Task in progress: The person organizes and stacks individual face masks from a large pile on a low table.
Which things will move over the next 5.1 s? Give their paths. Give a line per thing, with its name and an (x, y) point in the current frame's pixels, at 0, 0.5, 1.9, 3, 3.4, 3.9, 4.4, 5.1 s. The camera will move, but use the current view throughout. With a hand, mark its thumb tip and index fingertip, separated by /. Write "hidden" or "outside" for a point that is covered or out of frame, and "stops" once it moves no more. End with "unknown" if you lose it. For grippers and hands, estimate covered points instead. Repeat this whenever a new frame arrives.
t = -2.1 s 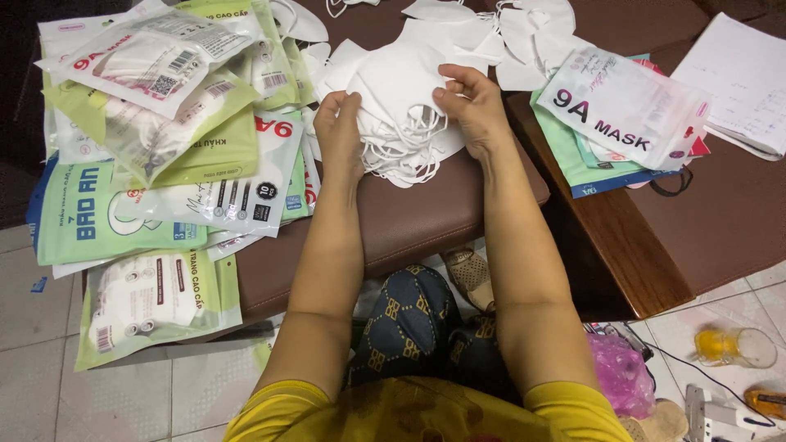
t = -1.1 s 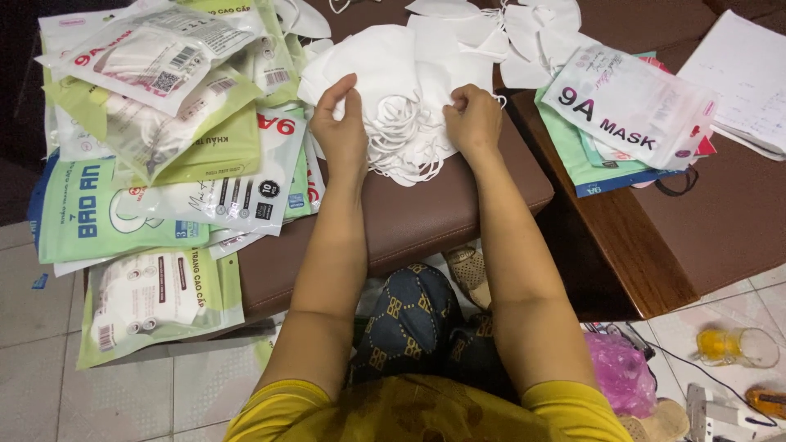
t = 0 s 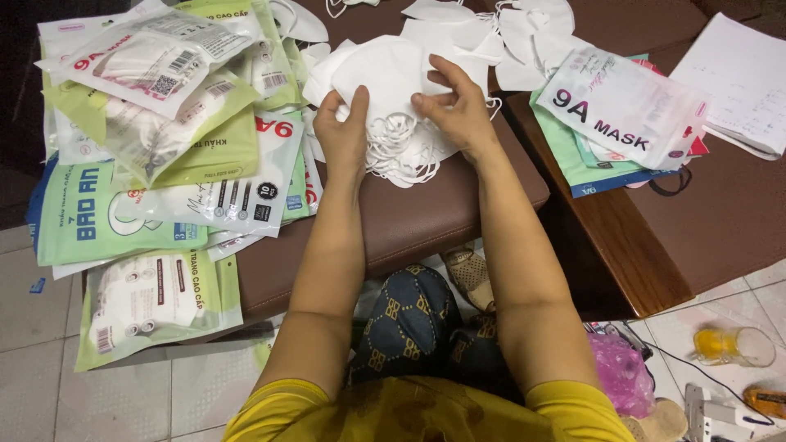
white folded face mask: hidden hidden hidden (446, 97) (446, 97) (447, 102) (486, 47) (479, 58)
left hand: (362, 93)/(360, 97) (365, 97)/(359, 91) (339, 88)/(347, 91) (346, 84)/(339, 84) (348, 91)/(347, 85) (351, 91)/(351, 88) (354, 93)/(355, 91) (367, 95)/(356, 85)
right hand: (415, 104)/(432, 58) (422, 102)/(422, 90) (475, 68)/(481, 52) (442, 120)/(445, 121) (446, 107)/(467, 85) (478, 103)/(478, 93) (514, 52)/(510, 44) (524, 42)/(511, 25)

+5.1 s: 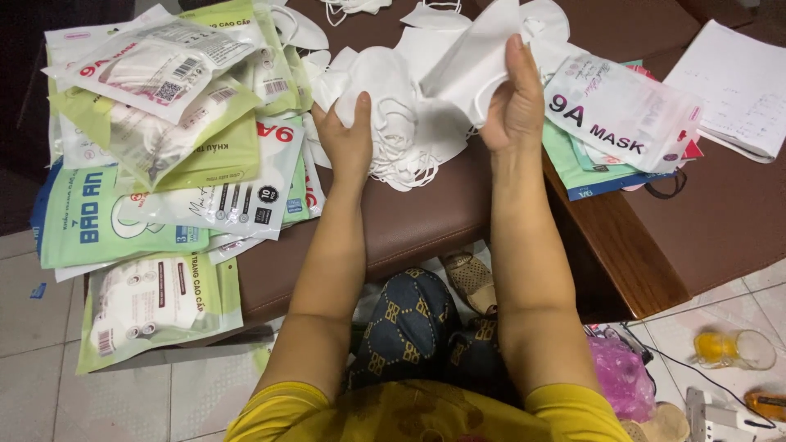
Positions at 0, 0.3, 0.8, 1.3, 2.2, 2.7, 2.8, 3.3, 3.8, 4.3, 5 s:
stack of white face masks: (371, 88) (381, 79) (393, 99) (395, 99) (418, 118) (420, 131) (419, 134) (458, 133) (461, 153) (390, 111) (325, 97)
white folded face mask: (473, 61) (439, 72) (403, 91) (397, 90) hidden hidden hidden hidden hidden hidden hidden
left hand: (365, 99)/(354, 89) (378, 102)/(372, 97) (372, 97)/(366, 76) (387, 112)/(343, 66) (394, 105)/(364, 64) (406, 118)/(394, 87) (410, 118)/(394, 93) (450, 153)/(399, 77) (457, 166)/(451, 127) (378, 108)/(362, 106) (313, 116)/(252, 100)
right hand: (516, 46)/(503, 30) (466, 68)/(454, 62) (422, 89)/(421, 91) (424, 92)/(423, 94) (457, 151)/(478, 84) (434, 146)/(439, 92) (431, 142)/(430, 112) (480, 150)/(489, 148) (460, 171)/(467, 161) (439, 92)/(432, 62) (425, 119)/(419, 60)

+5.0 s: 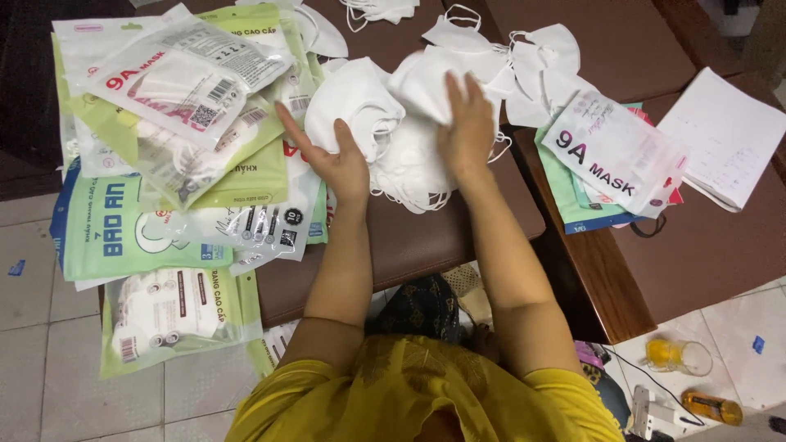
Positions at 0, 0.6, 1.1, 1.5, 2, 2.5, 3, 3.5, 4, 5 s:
stack of white face masks: (354, 108) (359, 103) (357, 99) (356, 97) (362, 100) (384, 113) (385, 109) (383, 106) (396, 115) (391, 110)
white folded face mask: (430, 83) (421, 106) (421, 106) (425, 108) (470, 93) (396, 107) hidden hidden hidden hidden
white folded face mask: hidden hidden hidden hidden hidden hidden (442, 112) (447, 101) (406, 104) hidden
left hand: (339, 124)/(282, 105) (338, 123)/(348, 112) (341, 125)/(351, 113) (339, 122)/(345, 106) (349, 120)/(358, 105) (377, 116)/(375, 115) (370, 112)/(371, 111) (362, 106)/(365, 106) (392, 109)/(386, 111) (366, 107)/(368, 109)
right hand: (441, 131)/(445, 76) (422, 132)/(442, 108) (422, 126)/(445, 99) (434, 123)/(453, 107) (489, 98)/(489, 96) (442, 98)/(444, 95) (446, 128)/(458, 113) (466, 109)/(472, 106) (436, 104)/(438, 103) (467, 87)/(471, 82)

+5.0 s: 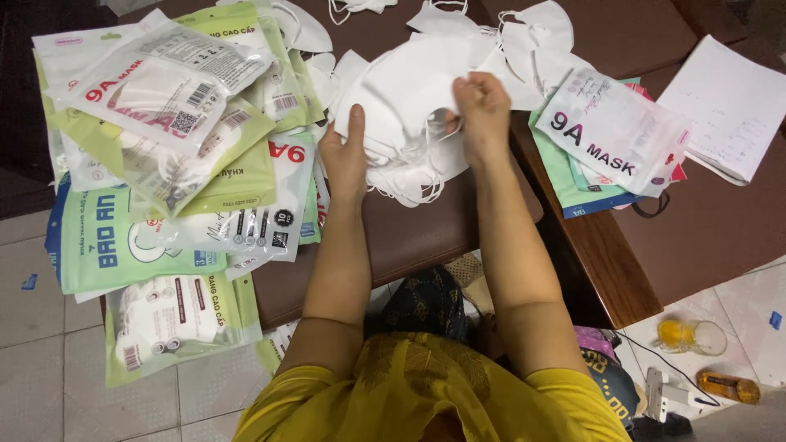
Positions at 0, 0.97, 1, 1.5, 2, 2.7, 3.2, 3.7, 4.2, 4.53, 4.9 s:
stack of white face masks: (381, 113) (348, 92) (348, 91) (346, 90) (383, 109) (367, 100) (386, 106) (399, 131) (394, 119) (368, 125) (367, 123)
white folded face mask: hidden (424, 107) (424, 107) (439, 76) (398, 96) hidden hidden hidden hidden hidden hidden
white folded face mask: hidden hidden hidden hidden hidden (432, 125) (437, 102) (405, 121) hidden hidden hidden
left hand: (355, 111)/(358, 113) (328, 108)/(314, 103) (328, 108)/(313, 103) (328, 107)/(313, 103) (376, 111)/(361, 103) (351, 107)/(340, 103) (373, 116)/(355, 96) (389, 128)/(372, 101) (366, 122)/(328, 79) (340, 130)/(344, 124) (338, 128)/(338, 117)
right hand: (457, 83)/(461, 79) (428, 117)/(434, 118) (427, 115)/(434, 117) (463, 83)/(467, 82) (424, 105)/(428, 103) (439, 119)/(450, 111) (458, 97)/(469, 79) (415, 114)/(460, 69) (455, 94)/(474, 66) (369, 166)/(378, 110) (421, 127)/(404, 104)

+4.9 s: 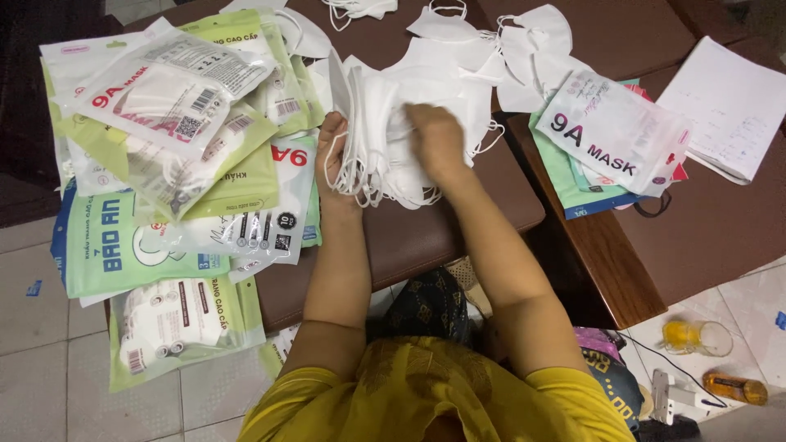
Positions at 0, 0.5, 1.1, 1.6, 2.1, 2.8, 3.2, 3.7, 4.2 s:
stack of white face masks: (366, 125) (361, 109) (366, 105) (386, 110) (356, 96) (365, 105) (386, 111) (354, 100) (356, 96)
white folded face mask: hidden hidden hidden hidden (423, 98) (435, 73) (396, 98) hidden hidden
white folded face mask: hidden hidden hidden hidden hidden hidden hidden (432, 98) (465, 65)
left hand: (337, 130)/(337, 120) (338, 121)/(336, 111) (343, 117)/(340, 108) (372, 116)/(371, 110) (330, 116)/(328, 109) (351, 124)/(355, 112) (366, 116)/(373, 116) (313, 114)/(322, 117) (322, 114)/(330, 109)
right hand: (419, 128)/(402, 106) (425, 130)/(426, 106) (426, 101)/(433, 97) (398, 120)/(415, 73) (419, 115)/(435, 88) (457, 69)/(458, 75) (412, 98)/(413, 100) (419, 129)/(432, 110) (494, 71)/(497, 67)

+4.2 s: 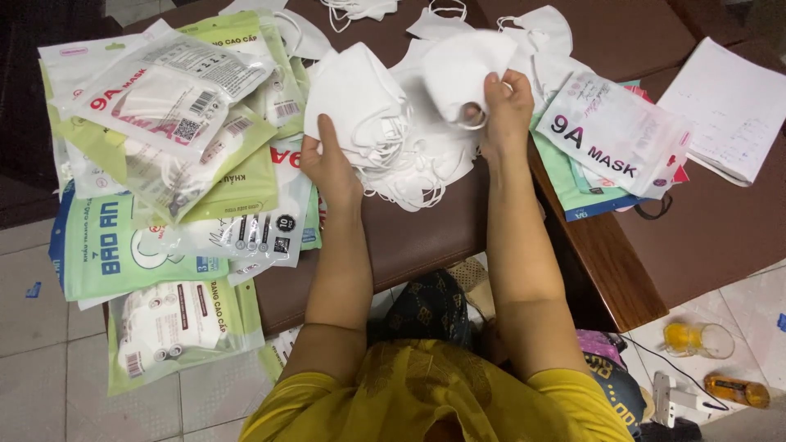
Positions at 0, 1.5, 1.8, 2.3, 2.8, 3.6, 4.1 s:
stack of white face masks: (356, 103) (370, 120) (369, 128) (356, 109) (357, 114) (368, 114) (385, 133)
white folded face mask: hidden (430, 99) (418, 86) hidden hidden hidden hidden
white folded face mask: hidden hidden hidden (430, 120) (430, 120) (476, 53) (387, 118)
left hand: (322, 121)/(331, 116) (356, 136)/(362, 126) (362, 128)/(368, 131) (324, 127)/(340, 111) (327, 131)/(341, 117) (340, 125)/(349, 134) (362, 133)/(366, 124)
right hand: (493, 77)/(496, 74) (432, 113)/(431, 106) (440, 116)/(436, 91) (460, 112)/(464, 104) (431, 123)/(445, 114) (506, 33)/(516, 15) (407, 113)/(407, 92)

